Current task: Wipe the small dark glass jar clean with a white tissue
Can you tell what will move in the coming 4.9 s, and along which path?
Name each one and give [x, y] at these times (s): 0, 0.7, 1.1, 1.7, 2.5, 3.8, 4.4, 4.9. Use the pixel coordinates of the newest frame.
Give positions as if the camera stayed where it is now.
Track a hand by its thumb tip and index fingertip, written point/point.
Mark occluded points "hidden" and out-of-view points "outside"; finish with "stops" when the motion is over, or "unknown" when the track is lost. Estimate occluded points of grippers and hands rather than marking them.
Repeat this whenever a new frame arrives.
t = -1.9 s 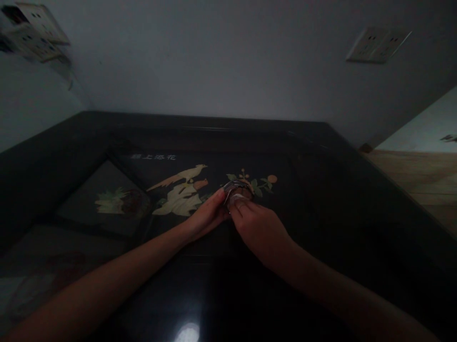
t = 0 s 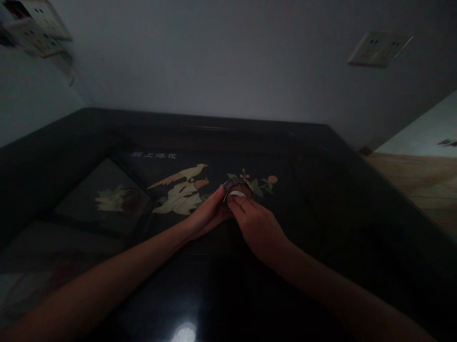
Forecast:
small dark glass jar: [238, 195] [238, 193] [236, 192] [235, 196] [220, 199] [225, 207] stops
white tissue: [236, 195] [233, 192] [236, 188] [244, 202] [248, 212] [257, 220] stops
left hand: [226, 186]/[242, 189] [225, 185]/[241, 188] [225, 184]/[242, 189] [222, 184]/[240, 189] [205, 190]/[229, 188] [208, 194]/[230, 195] [209, 194]/[235, 198] [211, 193]/[231, 196]
right hand: [237, 209]/[226, 199] [237, 208]/[224, 200] [238, 206]/[225, 196] [250, 206]/[242, 196] [251, 210]/[251, 195] [265, 198]/[263, 200] [263, 199]/[261, 193] [263, 199]/[262, 191]

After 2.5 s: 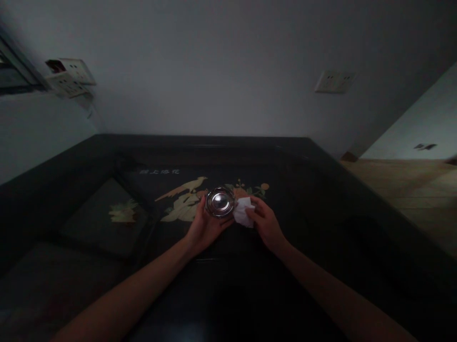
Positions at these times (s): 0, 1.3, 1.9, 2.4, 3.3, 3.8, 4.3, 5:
small dark glass jar: [220, 202] [224, 208] [225, 209] [226, 208] [237, 222] [239, 217] stops
white tissue: [243, 212] [251, 217] [251, 218] [249, 218] [237, 241] [241, 242] [238, 231] [227, 198]
left hand: [208, 195]/[227, 194] [210, 197]/[228, 198] [211, 198]/[232, 200] [213, 196]/[229, 199] [226, 210]/[240, 212] [225, 205]/[240, 209] [226, 216]/[235, 207] [234, 227]/[229, 198]
right hand: [245, 209]/[245, 198] [255, 199]/[255, 202] [254, 200]/[253, 196] [254, 200]/[254, 195] [231, 239]/[238, 199] [235, 234]/[241, 200] stops

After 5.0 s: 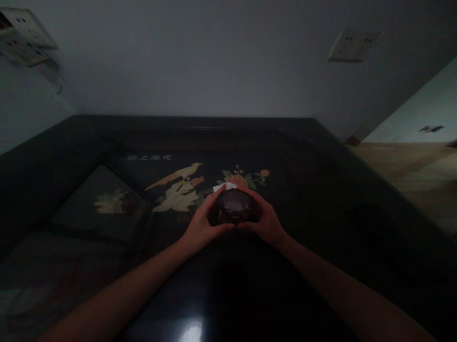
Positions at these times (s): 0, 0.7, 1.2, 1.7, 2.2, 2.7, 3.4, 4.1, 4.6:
small dark glass jar: [235, 206] [243, 201] [239, 205] [237, 210] [226, 215] [229, 212] [224, 211] [229, 216] [235, 219]
white tissue: [224, 187] [217, 203] [223, 204] [223, 203] [216, 195] [217, 195] [209, 196] [212, 204] [222, 218]
left hand: [232, 221]/[226, 187] [222, 195]/[227, 190] [216, 204]/[231, 202] [224, 203]/[232, 184] [213, 193]/[218, 192] [217, 193]/[223, 190] [212, 197]/[218, 188] [212, 201]/[224, 190] [223, 225]/[230, 198]
right hand: [235, 228]/[237, 189] [247, 218]/[247, 185] [249, 210]/[239, 194] [236, 220]/[231, 198] [221, 239]/[228, 197] [232, 217]/[228, 199] [221, 232]/[226, 198] [216, 241]/[231, 198] [223, 236]/[231, 202]

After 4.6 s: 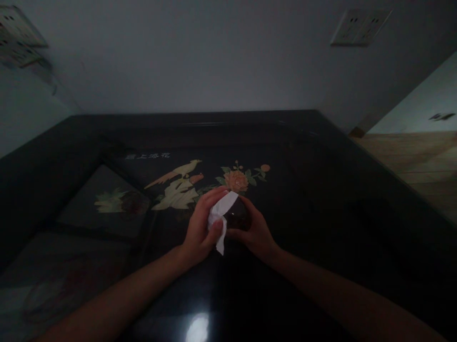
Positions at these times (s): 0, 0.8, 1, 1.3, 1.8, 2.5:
small dark glass jar: [234, 216] [230, 218] [224, 218] [233, 217] [227, 217] [228, 215]
white tissue: [220, 215] [215, 208] [208, 198] [221, 210] [211, 204] [211, 206]
left hand: [221, 222]/[227, 194] [213, 206]/[226, 195] [212, 193]/[220, 195] [217, 205]/[231, 194] [213, 190]/[224, 188] [213, 200]/[225, 192]
right hand: [221, 234]/[230, 198] [216, 241]/[227, 199] [214, 246]/[225, 199] [218, 236]/[228, 199] [215, 243]/[226, 199] [218, 240]/[227, 201]

